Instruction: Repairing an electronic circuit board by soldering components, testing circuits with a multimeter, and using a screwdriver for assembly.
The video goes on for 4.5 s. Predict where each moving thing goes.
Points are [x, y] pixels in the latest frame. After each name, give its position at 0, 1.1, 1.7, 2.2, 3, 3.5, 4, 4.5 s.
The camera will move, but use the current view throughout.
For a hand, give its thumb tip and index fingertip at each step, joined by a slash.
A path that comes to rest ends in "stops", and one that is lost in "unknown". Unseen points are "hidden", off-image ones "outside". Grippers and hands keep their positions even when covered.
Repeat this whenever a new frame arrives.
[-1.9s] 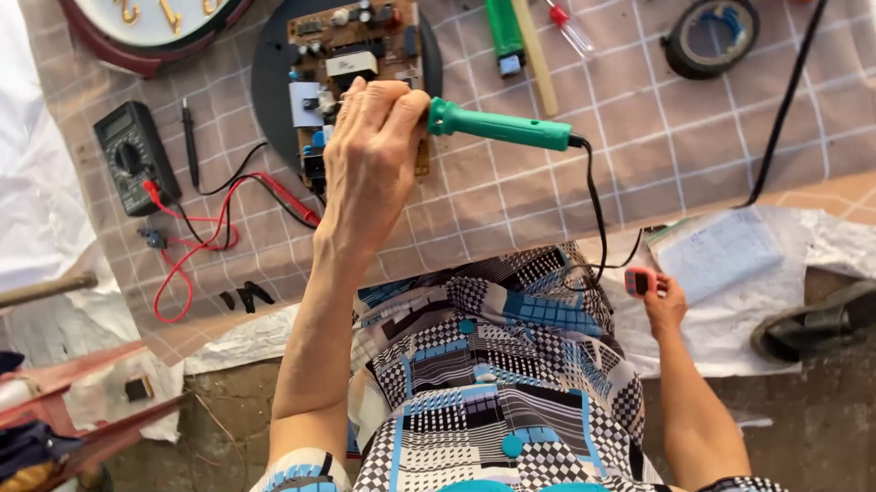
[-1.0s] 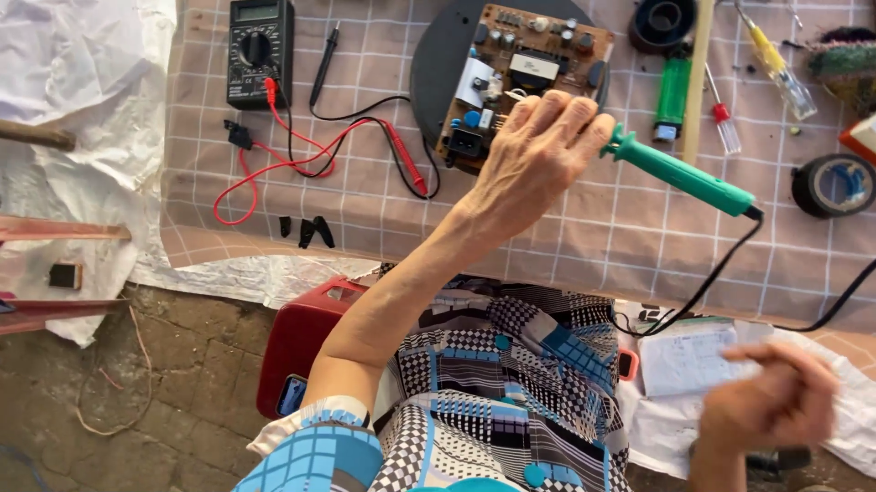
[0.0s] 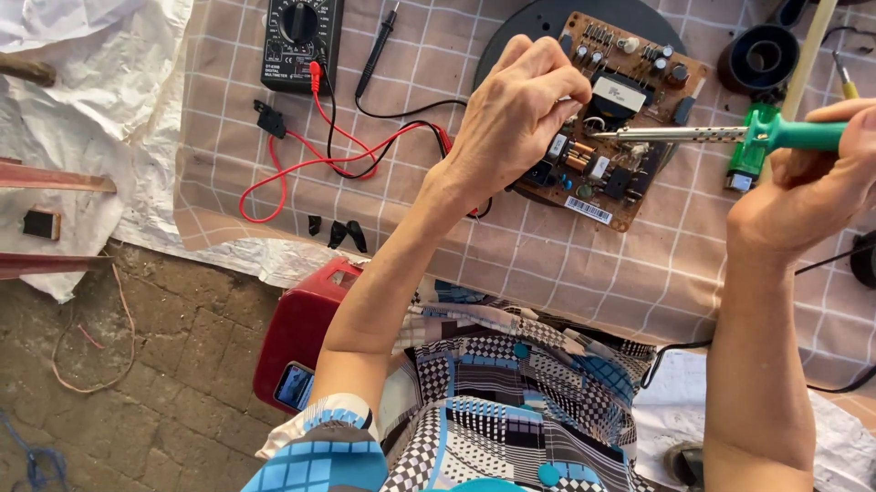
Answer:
green soldering iron: [771, 133] [792, 150] [762, 163] [754, 144] [744, 144] [764, 89] [756, 111] [751, 120]
brown circuit board: [612, 120] [615, 121] [620, 119] [598, 86] [591, 90] stops
left hand: [583, 98]/[579, 101] [601, 116]/[586, 111] [602, 114]/[587, 114] [584, 82]/[574, 86] stops
right hand: [869, 120]/[816, 135] outside/[833, 165] [864, 170]/[812, 172] [867, 141]/[816, 142] [845, 142]/[801, 146] outside/[825, 75] [875, 74]/[821, 101] [870, 93]/[817, 112]

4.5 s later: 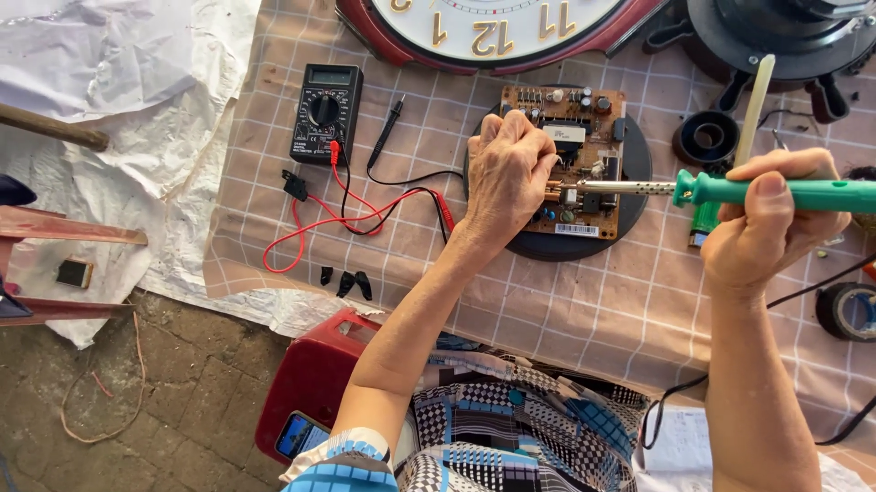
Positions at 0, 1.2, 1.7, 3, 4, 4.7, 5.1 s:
green soldering iron: [695, 189] [685, 178] [689, 180] [683, 184] [682, 180] [668, 178] [670, 177]
left hand: [554, 155]/[546, 161] [559, 157]/[548, 164] [558, 156]/[549, 165] [559, 155]/[548, 161] [558, 156]/[546, 162] [559, 146]/[542, 159] [494, 125]/[525, 129]
right hand: [767, 172]/[739, 185] [760, 173]/[727, 155] [765, 175]/[743, 162] [764, 163]/[735, 164] [758, 152]/[724, 159] [742, 149]/[709, 159] [744, 149]/[707, 158]

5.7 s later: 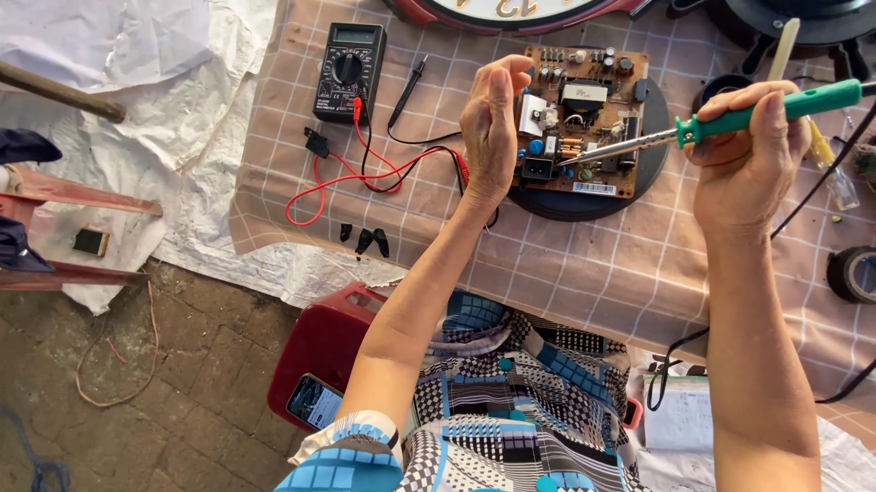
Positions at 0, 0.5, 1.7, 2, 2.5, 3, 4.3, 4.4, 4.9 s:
green soldering iron: [693, 131] [711, 127] [705, 142] [673, 162] [719, 104] [720, 120] [722, 123] [702, 126] [693, 131]
left hand: [497, 75]/[533, 71] [502, 75]/[535, 74] [503, 74]/[533, 73] [509, 73]/[537, 72] stops
right hand: [769, 95]/[735, 109] [804, 93]/[761, 107] [795, 123]/[765, 125] [726, 179]/[721, 163] [810, 73]/[773, 86] [812, 97]/[770, 107] [817, 102]/[780, 107] [793, 101]/[764, 107] [781, 112]/[755, 111]

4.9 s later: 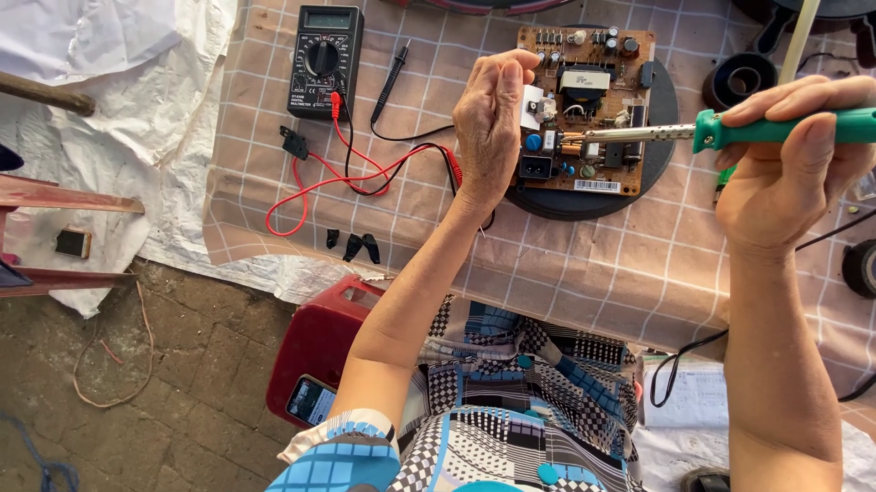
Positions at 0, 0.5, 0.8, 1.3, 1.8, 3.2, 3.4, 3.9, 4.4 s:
green soldering iron: [714, 131] [716, 130] [708, 138] [725, 132] [715, 137] [702, 151] [716, 144] [730, 138] [685, 122]
right hand: [822, 114]/[786, 108] [823, 111]/[787, 110] [808, 124]/[770, 116] [842, 109]/[793, 112] [825, 116]/[782, 114] [799, 152]/[767, 135] [825, 137]/[784, 128] [848, 132]/[796, 127] [750, 91]/[742, 98]

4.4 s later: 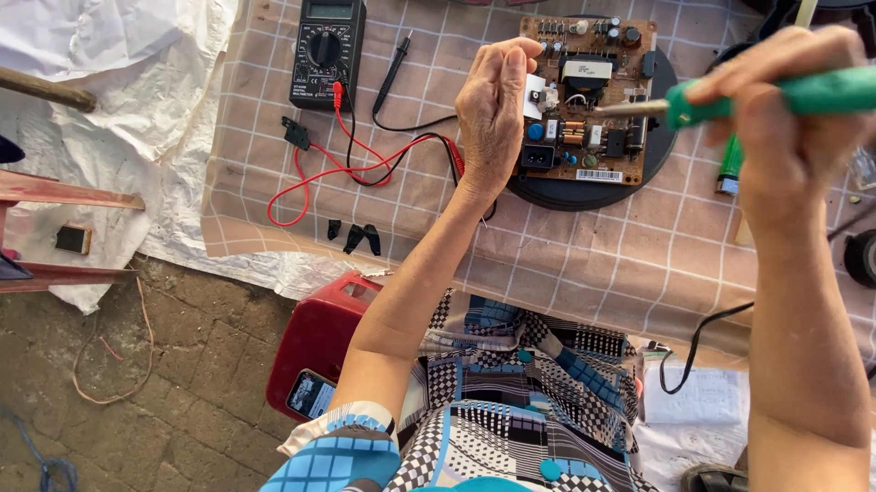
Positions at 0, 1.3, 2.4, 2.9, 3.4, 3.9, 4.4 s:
green soldering iron: [687, 105] [735, 29] [728, 41] [652, 116] [668, 85] [734, 30] [726, 28]
right hand: [752, 73]/[743, 80] outside/[758, 6] outside/[755, 20] [676, 105]/[672, 107] [691, 49]/[687, 41] outside/[760, 16] outside

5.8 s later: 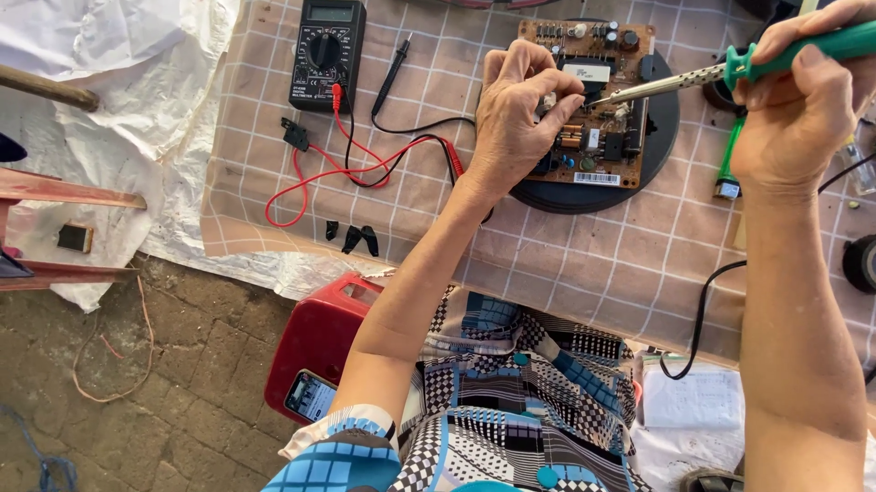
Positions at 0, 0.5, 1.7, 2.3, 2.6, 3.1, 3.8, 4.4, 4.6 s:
green soldering iron: [743, 66] [747, 66] [742, 63] [738, 65] [744, 61] [716, 74] [707, 87] [752, 75] [745, 77]
right hand: [800, 54]/[809, 36] [789, 67]/[784, 55] [787, 47]/[785, 35] [779, 38]/[788, 33] [796, 33]/[793, 36] [756, 56]/[764, 41] [741, 79]/[771, 64] [810, 45]/[815, 50] [800, 45]/[807, 48]

